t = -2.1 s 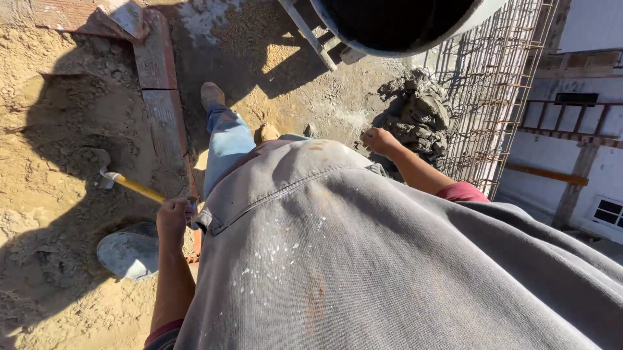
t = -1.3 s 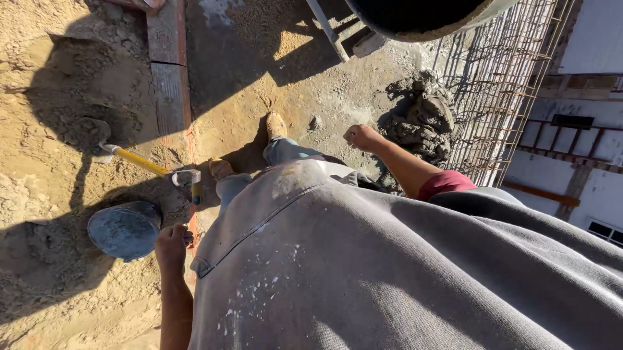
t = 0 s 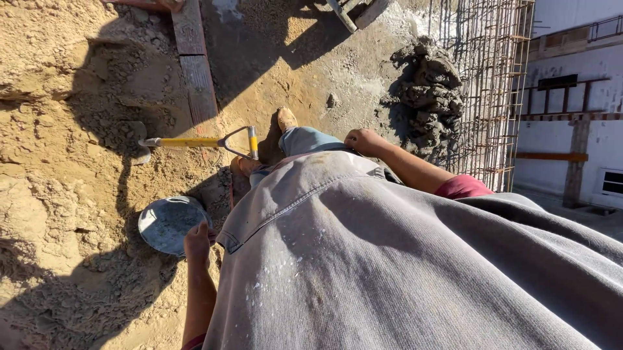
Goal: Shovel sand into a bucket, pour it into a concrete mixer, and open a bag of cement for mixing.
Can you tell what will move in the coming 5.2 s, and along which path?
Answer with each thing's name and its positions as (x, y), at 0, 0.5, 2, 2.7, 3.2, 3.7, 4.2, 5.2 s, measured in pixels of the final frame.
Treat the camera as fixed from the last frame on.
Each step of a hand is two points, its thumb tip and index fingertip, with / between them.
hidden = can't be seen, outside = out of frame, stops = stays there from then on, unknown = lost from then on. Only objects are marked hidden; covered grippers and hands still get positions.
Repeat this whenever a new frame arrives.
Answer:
left hand: (203, 222)/(211, 229) (200, 236)/(208, 242) (202, 234)/(209, 242) (200, 233)/(207, 243) (201, 233)/(208, 241) stops

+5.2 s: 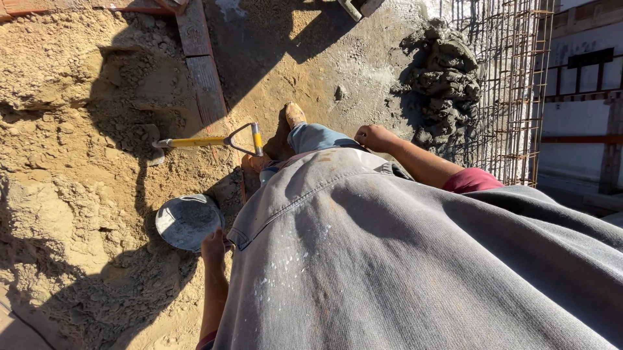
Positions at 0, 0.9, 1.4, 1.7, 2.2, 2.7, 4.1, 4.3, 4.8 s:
left hand: (218, 226)/(226, 235) (219, 227)/(227, 234) (220, 226)/(227, 235) (220, 225)/(227, 233) (222, 222)/(229, 232) (233, 215)/(241, 224) (226, 72)/(239, 82) (216, 93)/(229, 102) (222, 182)/(218, 192)
right hand: (356, 138)/(358, 140) (356, 139)/(358, 140) (357, 139)/(359, 140) (358, 139)/(360, 141) (361, 138)/(362, 140) (371, 131)/(372, 133) outside outside unknown

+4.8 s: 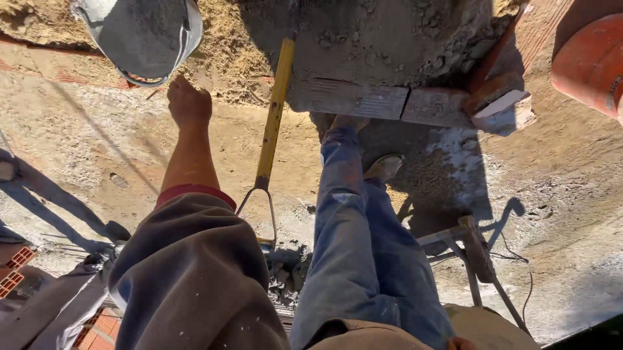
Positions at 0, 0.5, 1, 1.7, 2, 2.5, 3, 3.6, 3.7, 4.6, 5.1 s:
gray plastic bucket: (141, 34) (144, 53) (309, 122) outside outside outside outside stops
left hand: (201, 94)/(183, 83) (175, 93)/(158, 93) (312, 161)/(269, 147) outside outside outside outside outside unknown

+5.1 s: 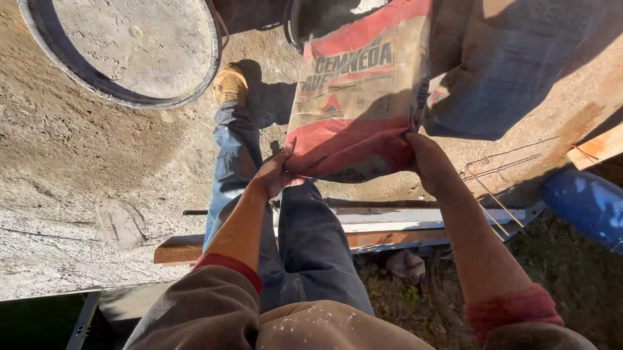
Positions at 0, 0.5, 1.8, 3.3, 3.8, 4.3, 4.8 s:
torn-open red and tan cement bag: (358, 92) (376, 87) (319, 115) (428, 206) (383, 289) (381, 240) (381, 240)
left hand: (288, 146)/(301, 152) (320, 103)/(321, 128) (377, 157)/(360, 170) outside (506, 277)/(496, 262) (420, 213)/(403, 202) (465, 205)/(446, 202)
right hand: (410, 136)/(395, 137) (462, 109)/(442, 106) (389, 288)/(378, 284) (438, 308)/(431, 298) (425, 339)/(429, 349) (454, 284)/(445, 277) (539, 239)/(527, 238)

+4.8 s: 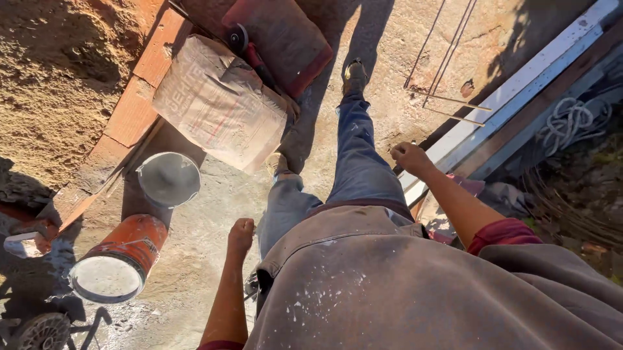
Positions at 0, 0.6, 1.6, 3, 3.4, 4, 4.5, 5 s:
full red and tan cement bag: (279, 41) (279, 41) (293, 57) (308, 46) (306, 25) (333, 119) (269, 211) (204, 221)
left hand: (252, 217)/(252, 221) (323, 132)/(318, 133) (299, 104)/(296, 106) (280, 73)/(284, 69) (293, 58)/(298, 67) (324, 143)/(330, 156) (250, 228)/(258, 239) (217, 216)/(215, 221)
right hand: (391, 153)/(394, 155) (326, 51)/(334, 53) (327, 31)/(324, 43) unknown

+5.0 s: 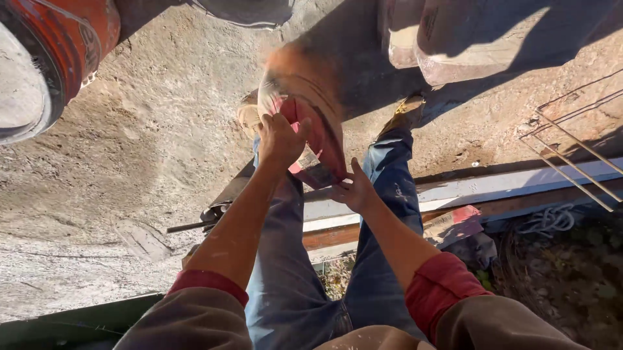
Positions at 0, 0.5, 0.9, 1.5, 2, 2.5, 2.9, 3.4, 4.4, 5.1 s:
full red and tan cement bag: (304, 112) (298, 95) (304, 91) (307, 96) (317, 95) (308, 92) (303, 96) (299, 97) (313, 106) (317, 95)
left hand: (305, 108)/(280, 109) (303, 132)/(295, 116) (313, 128)/(298, 117) (293, 109)/(278, 115) (309, 125)/(306, 119) (295, 136)/(289, 121) (298, 155)/(300, 149) (279, 121)/(285, 136) (300, 147)/(288, 145) (314, 132)/(302, 111)
right hand: (355, 155)/(341, 164) (341, 160)/(344, 163) (343, 149)/(332, 162) (336, 160)/(332, 177) (354, 154)/(358, 164) (299, 131)/(302, 120) (306, 168)/(308, 154) (295, 146)/(299, 148) (450, 199)/(468, 189) (313, 143)/(317, 142)

